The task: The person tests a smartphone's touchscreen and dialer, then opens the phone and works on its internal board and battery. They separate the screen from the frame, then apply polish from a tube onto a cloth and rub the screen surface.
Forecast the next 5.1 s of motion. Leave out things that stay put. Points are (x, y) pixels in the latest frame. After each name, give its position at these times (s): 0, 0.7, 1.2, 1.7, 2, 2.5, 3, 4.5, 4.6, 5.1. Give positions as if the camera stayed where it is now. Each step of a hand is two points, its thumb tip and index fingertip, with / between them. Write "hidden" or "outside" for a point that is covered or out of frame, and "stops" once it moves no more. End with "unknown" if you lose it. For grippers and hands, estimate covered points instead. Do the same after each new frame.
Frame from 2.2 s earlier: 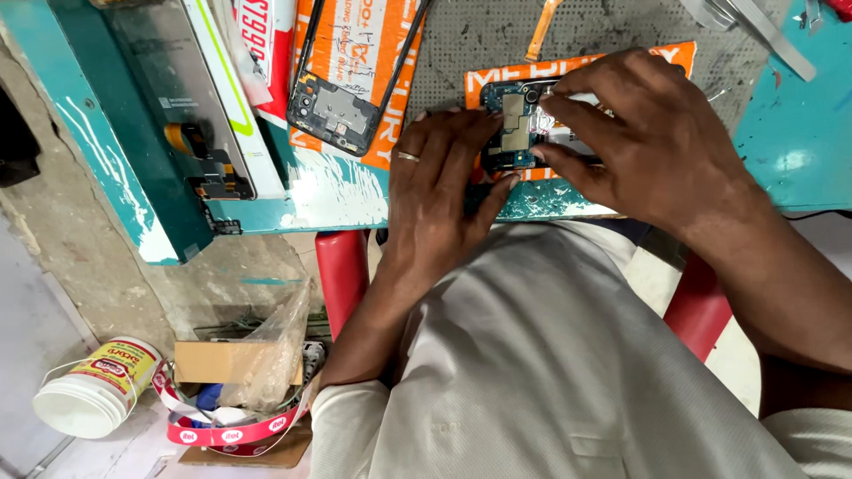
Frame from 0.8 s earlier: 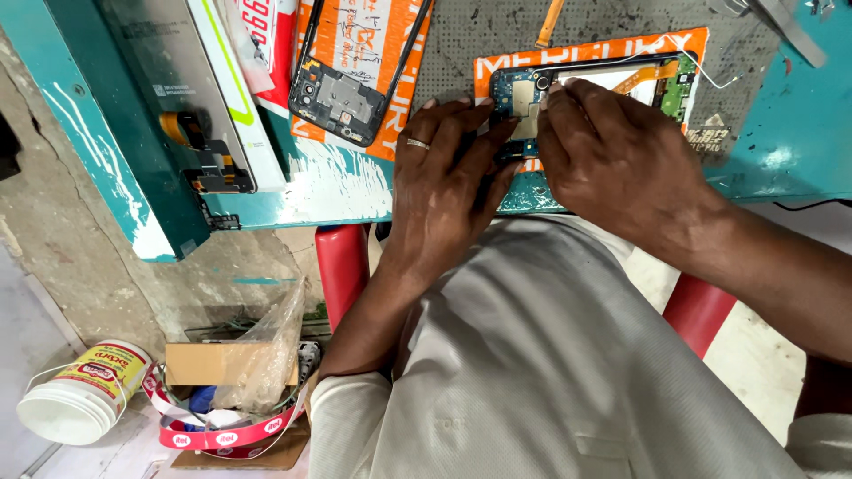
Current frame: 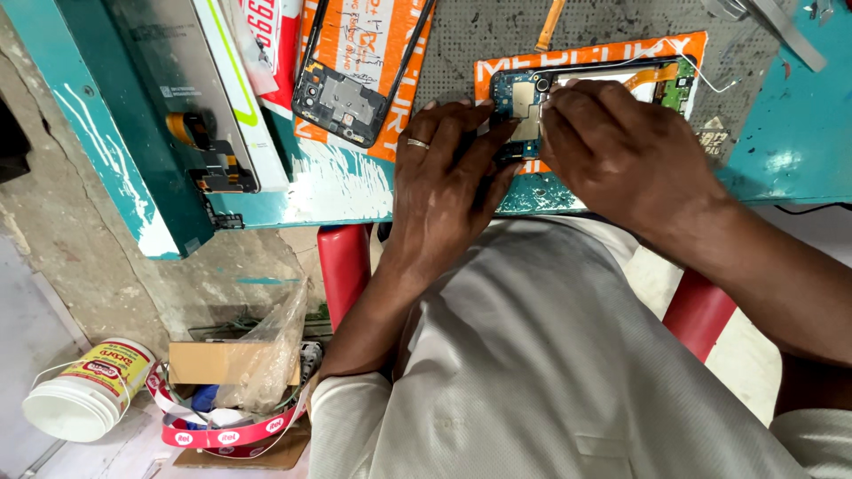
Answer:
opened phone chassis with circuit boards: (592, 106) (585, 115) (583, 123) (587, 126) (586, 125) (589, 123) (592, 122) (586, 113) (589, 111) (601, 120)
white battery with orange flex cable: (610, 90) (578, 130) (575, 134) (573, 138) (573, 141) (581, 137) (598, 112) (598, 112) (598, 112) (596, 101)
left hand: (518, 166)/(508, 115) (546, 166)/(548, 126) (549, 177)/(531, 145) (554, 179)/(539, 146) (554, 179)/(539, 146) (555, 178)/(539, 141) (551, 175)/(537, 120) (573, 161)/(553, 69) (561, 168)/(545, 79) (547, 186)/(537, 147)
right hand: (549, 131)/(555, 109) (577, 123)/(568, 101) (572, 136)/(569, 108) (577, 146)/(562, 119) (574, 143)/(567, 118) (570, 134)/(571, 110) (676, 163)/(722, 122) (631, 201)/(643, 151) (627, 197)/(650, 146) (571, 140)/(590, 142)

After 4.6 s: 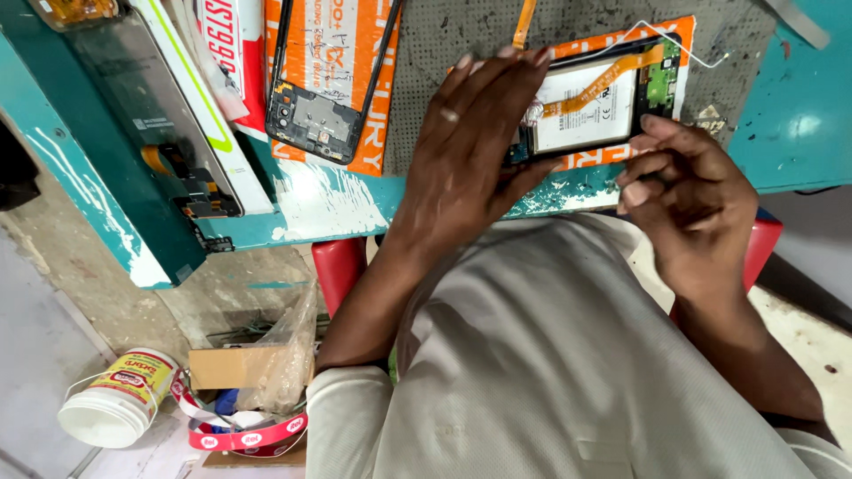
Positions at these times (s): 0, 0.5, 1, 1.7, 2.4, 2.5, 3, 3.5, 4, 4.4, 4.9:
opened phone chassis with circuit boards: (579, 102) (595, 111) (593, 127) (598, 123) (595, 126) (596, 123) (599, 121) (599, 117) (596, 120) stops
white battery with orange flex cable: (584, 105) (584, 97) (574, 139) (592, 137) (589, 138) (591, 136) (599, 137) (603, 130) (601, 138) (605, 139) (598, 125)
left hand: (554, 163)/(530, 74) (541, 181)/(528, 142) (537, 178)/(542, 147) (523, 167)/(533, 135) (515, 166)/(533, 136) (517, 164)/(531, 134) (519, 164)/(534, 135) (522, 165)/(533, 140) (521, 166)/(532, 137) (518, 164)/(535, 135) (523, 170)/(524, 135)
right hand: (625, 187)/(647, 133) (562, 134)/(582, 135) (604, 142)/(569, 120) (634, 126)/(566, 111) (601, 127)/(558, 112) (597, 126)/(552, 109) (600, 121)/(549, 98) (598, 121)/(578, 96) (621, 133)/(560, 117) (583, 133)/(563, 107) (606, 168)/(613, 86)

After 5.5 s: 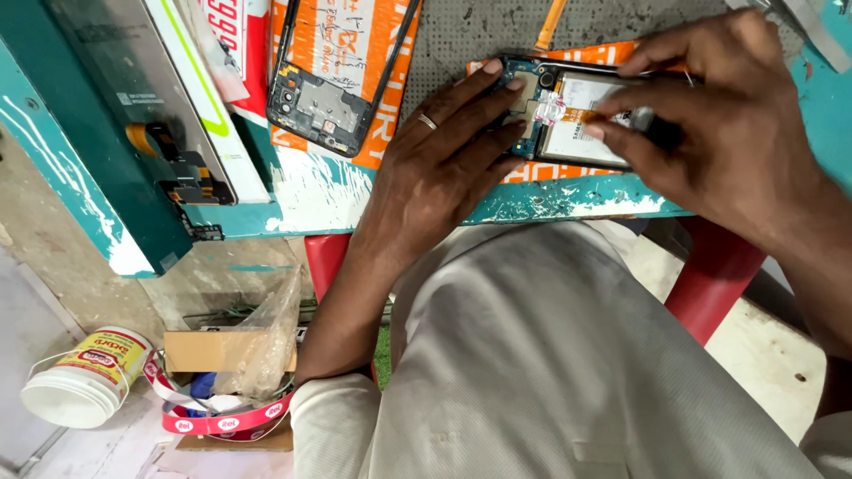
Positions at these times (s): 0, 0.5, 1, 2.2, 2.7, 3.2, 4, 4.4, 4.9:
opened phone chassis with circuit boards: (594, 116) (593, 113) (593, 114) (577, 113) (577, 113) (581, 117) (578, 120) stops
left hand: (517, 163)/(519, 123) (519, 161)/(522, 122) (528, 147)/(533, 100) (524, 67)/(538, 32) (530, 58)/(519, 43) (515, 148)/(546, 57) (554, 165)/(580, 69) (555, 170)/(571, 80) (552, 175)/(572, 71)
right hand: (593, 135)/(605, 105) (611, 125)/(608, 108) (607, 127)/(614, 103) (607, 61)/(601, 53) (606, 52)/(599, 41) (607, 171)/(669, 50) (543, 273)/(610, 156) (566, 258)/(603, 156) (609, 237)/(613, 161)

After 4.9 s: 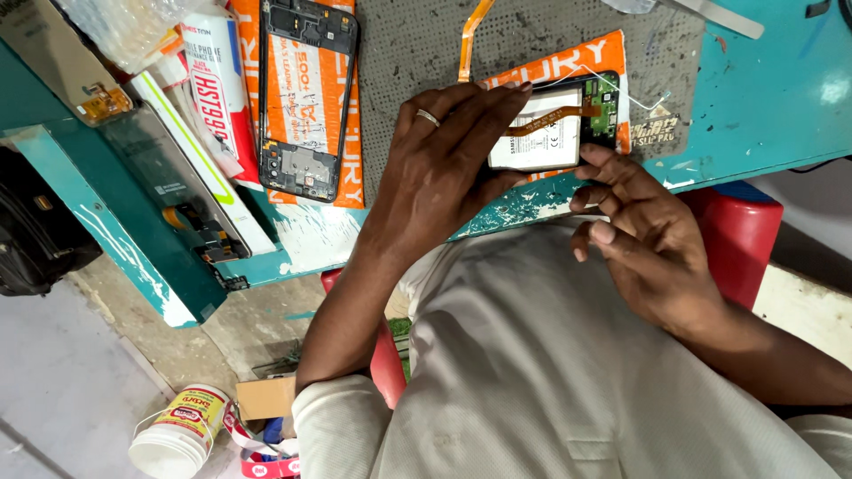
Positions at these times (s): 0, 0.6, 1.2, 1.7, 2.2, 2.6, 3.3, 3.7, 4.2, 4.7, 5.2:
white battery with orange flex cable: (539, 130) (535, 132) (537, 38) outside (458, 20) (459, 31) stops
left hand: (527, 181)/(516, 88) (517, 178)/(497, 53) (503, 54)/outside outside (449, 58)/outside (463, 103)/(432, 13) (563, 184)/(545, 82) (567, 185)/(563, 80) (563, 184)/(561, 80) (517, 199)/(481, 90) (464, 224)/(377, 136)
right hand: (597, 230)/(589, 157) (655, 207)/(630, 169) (715, 191)/(668, 183) (713, 190)/(670, 191) (659, 208)/(639, 184) (700, 138)/(719, 119) (653, 128)/(649, 114) (633, 130)/(628, 123) (600, 173)/(611, 157) (603, 162)/(659, 105) (548, 168)/(542, 39)

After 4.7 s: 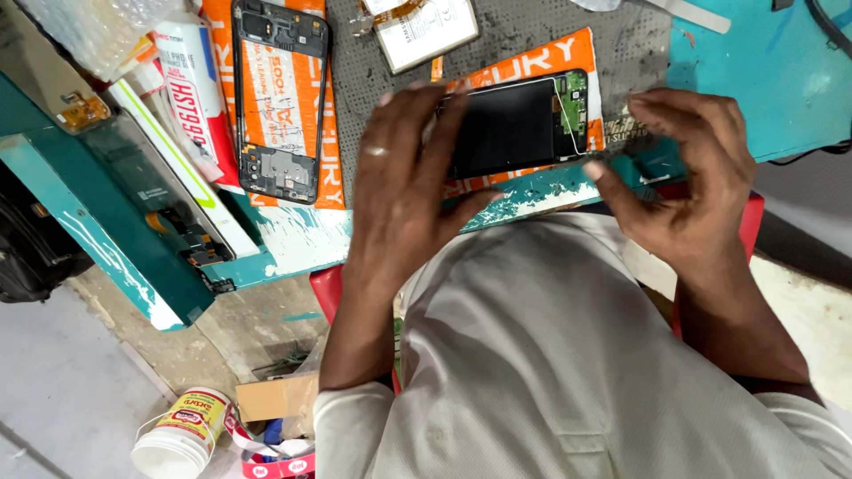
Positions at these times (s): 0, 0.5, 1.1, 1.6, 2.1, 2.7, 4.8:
opened phone chassis with circuit boards: (503, 126) (496, 123) (504, 124) (505, 127) (527, 126) (789, 13) (527, 92)
yellow-backed phone screen: hidden hidden hidden hidden (401, 135) (513, 119) hidden
left hand: (501, 196)/(459, 89) (450, 222)/(358, 137) (465, 207)/(370, 108) (462, 188)/(375, 88) (475, 195)/(366, 98) (495, 171)/(459, 46) unknown
right hand: (584, 157)/(635, 100) (531, 164)/(517, 37) (536, 161)/(539, 55) (536, 166)/(544, 62) (556, 172)/(575, 60) (731, 110)/(749, 13) (549, 131)/(567, 45)

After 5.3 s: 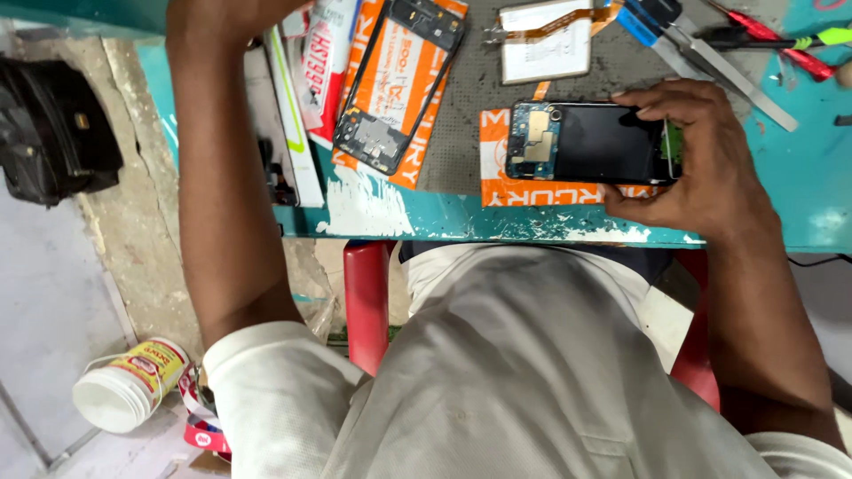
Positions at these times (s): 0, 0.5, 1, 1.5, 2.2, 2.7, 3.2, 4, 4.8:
opened phone chassis with circuit boards: (595, 142) (603, 137) (603, 136) (603, 143) (595, 151) (586, 154) (580, 152) (616, 142) (629, 143)
yellow-backed phone screen: hidden (245, 54) (263, 94) (259, 88) (260, 94) (268, 106) (268, 106) (268, 106) (244, 99)
bubble wrap sleeve: hidden hidden (303, 83) (298, 78) (284, 83) (273, 106) (273, 106) (273, 106) (282, 95)
right hand: (605, 181)/(648, 116) (609, 172)/(660, 110) (610, 174)/(659, 110) (614, 177)/(654, 117) (602, 188)/(637, 117) (734, 148)/(745, 136) (663, 163)/(681, 146) (690, 154)/(717, 117) (708, 157)/(734, 117)

